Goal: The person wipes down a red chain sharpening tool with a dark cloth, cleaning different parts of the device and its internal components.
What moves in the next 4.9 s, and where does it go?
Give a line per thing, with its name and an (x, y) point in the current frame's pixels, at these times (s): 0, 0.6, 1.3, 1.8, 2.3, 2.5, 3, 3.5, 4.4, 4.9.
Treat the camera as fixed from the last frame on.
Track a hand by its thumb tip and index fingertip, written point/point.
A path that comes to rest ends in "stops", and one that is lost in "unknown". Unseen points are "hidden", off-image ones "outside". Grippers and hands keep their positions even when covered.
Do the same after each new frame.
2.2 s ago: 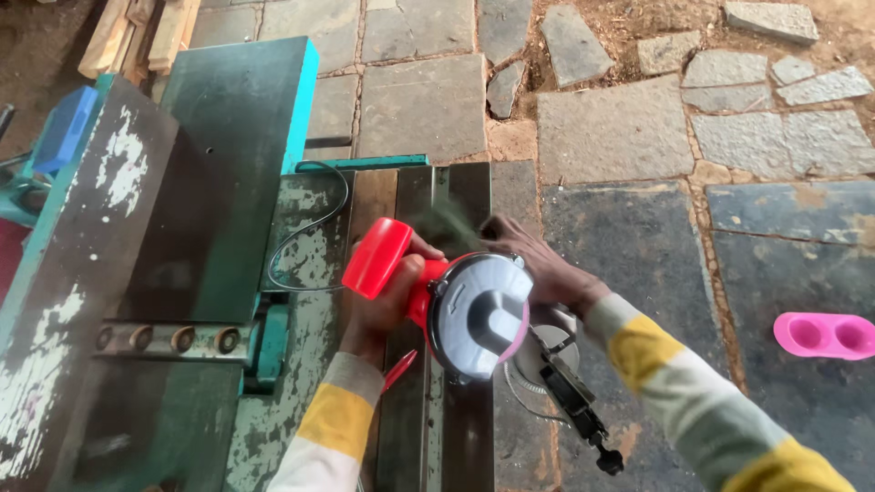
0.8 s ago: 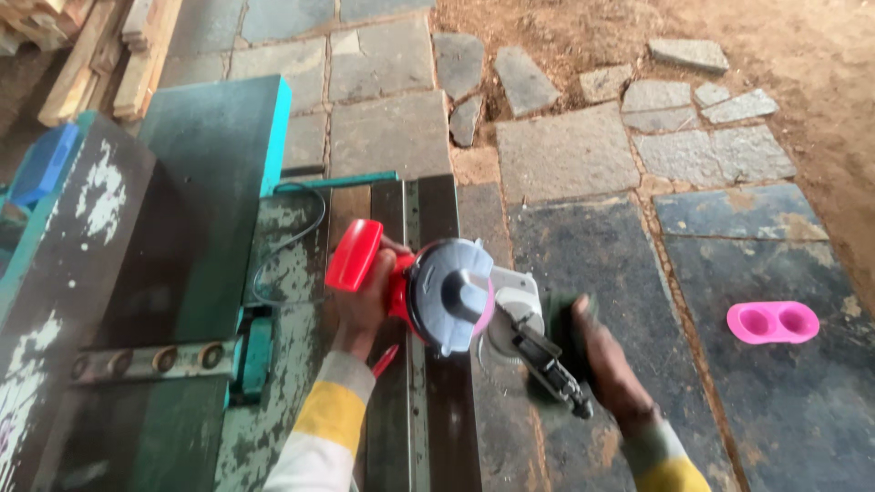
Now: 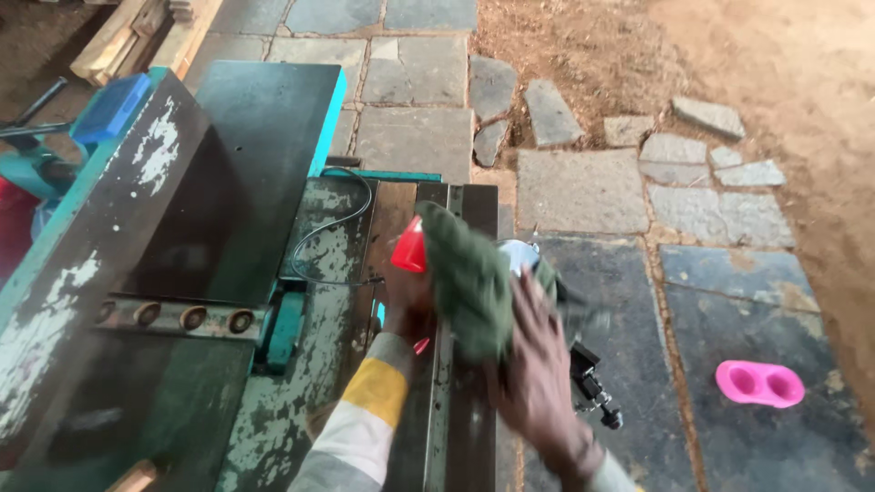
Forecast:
red chain sharpener: (417, 257) (450, 280) (404, 288) (404, 288) (404, 288) (404, 288) (404, 288) (381, 277) (376, 273) (381, 264)
dark green cloth: (472, 284) (737, 260) (340, 366) (391, 329) (399, 361) (367, 350) (333, 287) (395, 262) (400, 245) (416, 298)
left hand: (445, 249)/(443, 238) (442, 253)/(422, 222) (252, 323)/(329, 300) (342, 343)/(359, 333) (388, 401)/(393, 346) (349, 346)/(340, 301) (304, 266)/(320, 249) (400, 248)/(395, 218) (424, 221)/(426, 200) (394, 276)/(382, 254)
right hand: (489, 347)/(498, 288) (819, 226)/(804, 202) (319, 476)/(325, 374) (384, 267)/(372, 273) (372, 270)/(369, 251) (339, 322)/(354, 257) (462, 251)/(465, 214) (424, 262)/(432, 240) (423, 268)/(434, 249) (430, 272)/(437, 248)

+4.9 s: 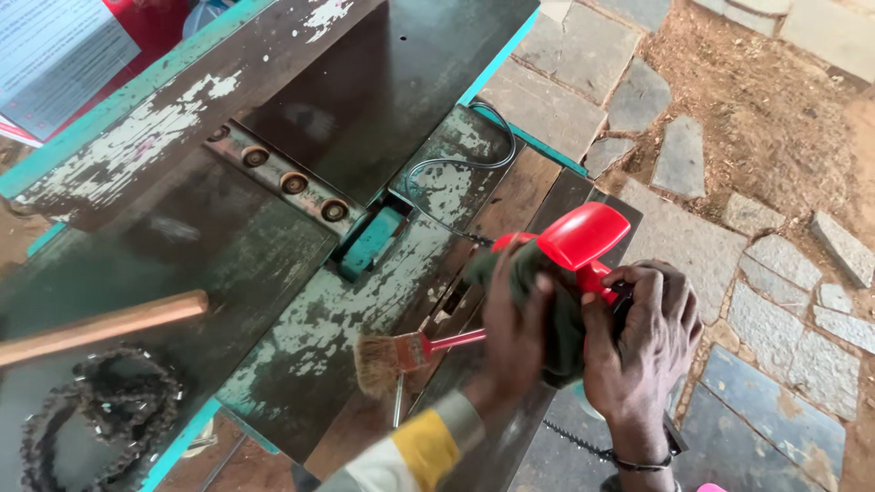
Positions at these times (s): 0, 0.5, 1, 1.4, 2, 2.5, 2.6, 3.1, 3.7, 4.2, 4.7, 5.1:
red chain sharpener: (585, 273) (570, 279) (559, 292) (558, 291) (571, 292) (572, 299) (568, 297) (558, 296) (588, 314) (597, 306) (583, 306) (583, 292)
dark green cloth: (544, 307) (528, 242) (501, 283) (420, 271) (469, 244) (377, 191) (377, 229) (447, 304) (489, 285) (502, 235) (514, 231) (476, 237)
left hand: (537, 275)/(531, 245) (572, 223)/(568, 233) (500, 267)/(503, 264) (401, 219)/(421, 218) (464, 259)/(452, 249) (392, 208)/(379, 199) (389, 230)/(375, 214) (435, 289)/(437, 275) (455, 251)/(488, 254) (510, 224)/(522, 231) (499, 209)/(518, 212) (490, 228)/(491, 246)
right hand: (589, 297)/(613, 279) (586, 297)/(609, 277) (592, 300)/(608, 282) (583, 309)/(610, 280) (586, 316)/(612, 281) (569, 342)/(643, 269) (558, 354)/(652, 261) (562, 349)/(625, 273) (601, 358)/(653, 314) (596, 350)/(656, 313) (587, 347)/(641, 308) (588, 331)/(638, 287)

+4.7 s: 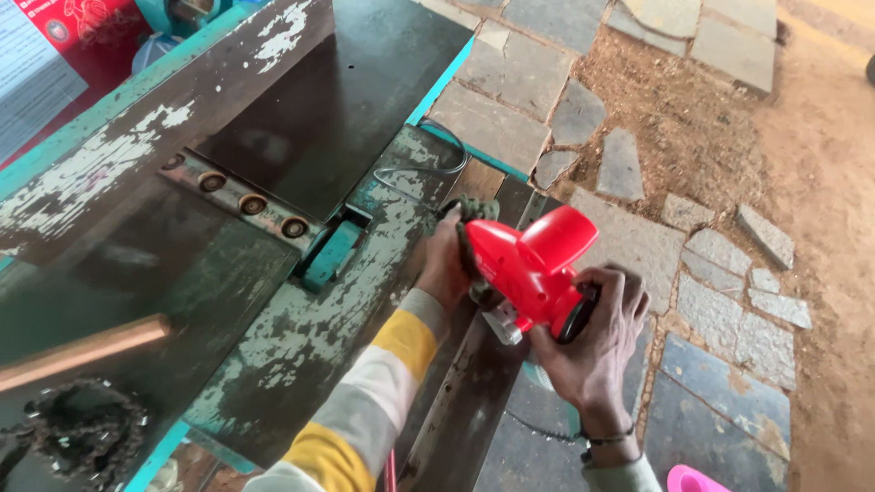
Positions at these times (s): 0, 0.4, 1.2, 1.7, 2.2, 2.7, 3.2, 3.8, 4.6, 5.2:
red chain sharpener: (533, 280) (533, 268) (509, 224) (520, 281) (543, 286) (494, 305) (442, 338) (437, 318) stops
dark green cloth: (474, 225) (439, 232) (510, 285) (572, 304) (584, 276) (599, 264) (449, 289) (474, 260) (602, 332) (547, 333)
left hand: (459, 205)/(478, 208) (452, 223)/(454, 241) (490, 236)/(538, 252) (572, 207)/(590, 164) (572, 215)/(546, 190) (464, 255)/(454, 248) (385, 301)/(391, 283) (378, 311)/(376, 295) (375, 298)/(375, 293) (372, 303)/(374, 299)
right hand: (541, 320)/(584, 279) (541, 305)/(580, 260) (480, 325)/(525, 247) (564, 228)/(544, 229) (541, 225)/(524, 214) (622, 235)/(608, 213) (475, 310)/(459, 279) (452, 228)/(443, 213) (611, 293)/(580, 268) (503, 286)/(505, 274)

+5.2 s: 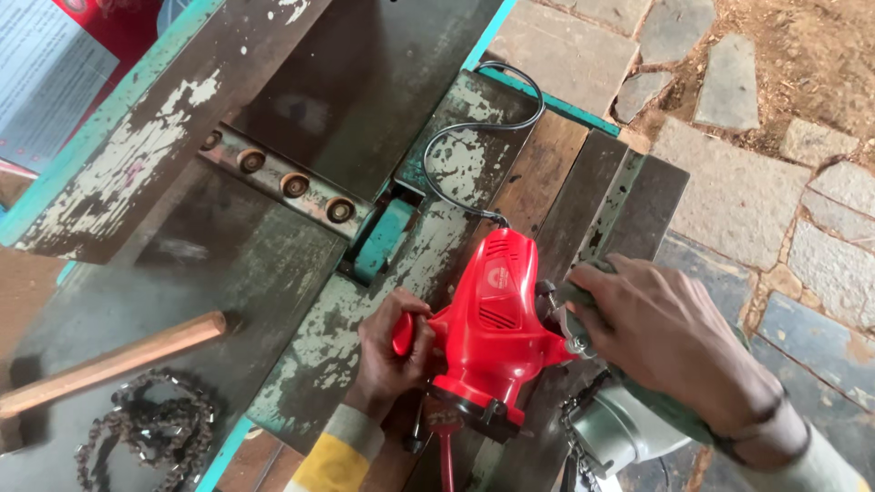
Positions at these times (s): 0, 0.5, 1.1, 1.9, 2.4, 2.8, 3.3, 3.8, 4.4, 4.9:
red chain sharpener: (495, 328) (490, 332) (488, 338) (539, 359) (507, 365) (519, 339) (542, 319) (540, 323) (552, 344) (525, 362)
dark green cloth: (629, 362) (637, 326) (577, 387) (630, 369) (698, 340) (613, 362) (584, 356) (585, 301) (594, 288) (621, 357)
left hand: (422, 315)/(424, 313) (420, 314)/(420, 307) (422, 314)/(420, 310) (553, 354)/(537, 277) (588, 399)/(567, 320) (595, 384)/(581, 303) (595, 374)/(590, 291) (589, 381)/(588, 314) (610, 381)/(589, 328) (591, 393)/(557, 331)
right hand: (574, 304)/(575, 285) (558, 347)/(549, 300) (582, 381)/(597, 367) (610, 345)/(619, 297) (726, 277)/(704, 258) (622, 372)/(606, 337) (632, 366)/(568, 345) (580, 269)/(563, 275) (531, 244)/(521, 231) (633, 358)/(604, 311)

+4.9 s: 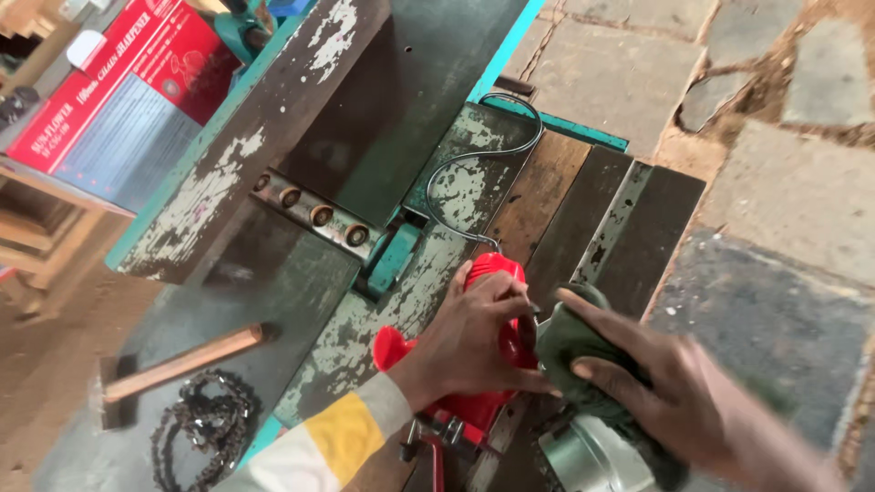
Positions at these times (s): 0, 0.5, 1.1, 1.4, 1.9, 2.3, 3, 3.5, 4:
red chain sharpener: (489, 362) (481, 356) (480, 370) (485, 369) (490, 380) (485, 376) (478, 376) (478, 375) (484, 382)
dark green cloth: (588, 358) outside (556, 441) outside outside outside (601, 440) (594, 462) outside
left hand: (553, 396)/(526, 331) (543, 386)/(515, 324) (547, 380)/(524, 316) (555, 391)/(522, 323) (556, 395)/(521, 338) (555, 392)/(533, 310) (549, 377)/(546, 301) (551, 382)/(543, 305) (554, 394)/(543, 306)
right hand: (596, 360)/(576, 309) outside/(730, 437) (545, 483)/(545, 434) outside/(600, 491) outside outside (541, 450)/(548, 409) (541, 478)/(584, 443) outside

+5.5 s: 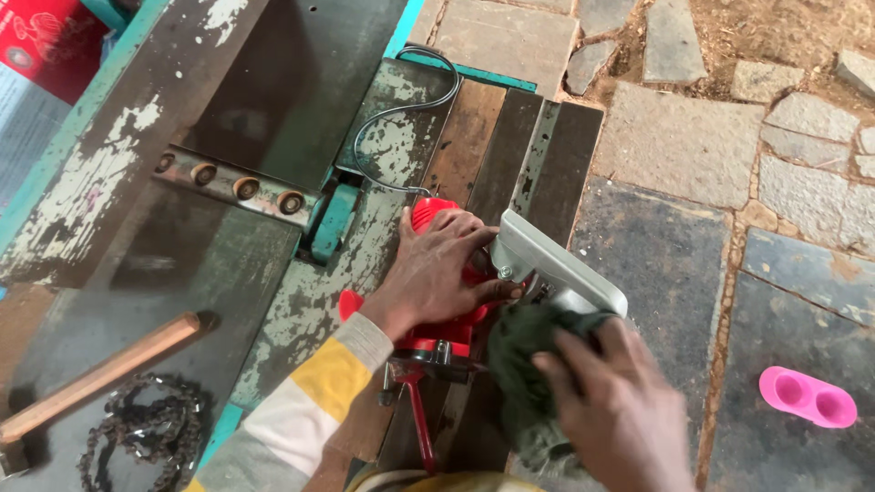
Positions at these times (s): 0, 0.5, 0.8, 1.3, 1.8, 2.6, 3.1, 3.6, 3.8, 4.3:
red chain sharpener: (444, 312) (441, 310) (443, 311) (446, 312) (447, 302) (512, 206) (521, 206) stops
dark green cloth: (540, 369) (575, 342) (574, 365) (573, 401) (562, 409) (649, 309) (723, 298) (775, 368) (566, 317) (462, 325)
left hand: (516, 296)/(497, 234) (512, 295)/(495, 236) (512, 298)/(494, 236) (515, 303)/(487, 245) (431, 393)/(440, 287) (557, 146)/(511, 154) (543, 135)/(520, 131) (627, 308)/(624, 238) (586, 354)/(582, 273) (410, 289)/(453, 288)
right hand: (548, 364)/(566, 342) (581, 315)/(632, 291) (617, 345)/(627, 329) (574, 431)/(607, 365) (548, 422)/(578, 376) (645, 316)/(628, 295) (826, 271)/(796, 264) (846, 352)/(827, 316) (596, 362)/(619, 286) (441, 347)/(451, 274)

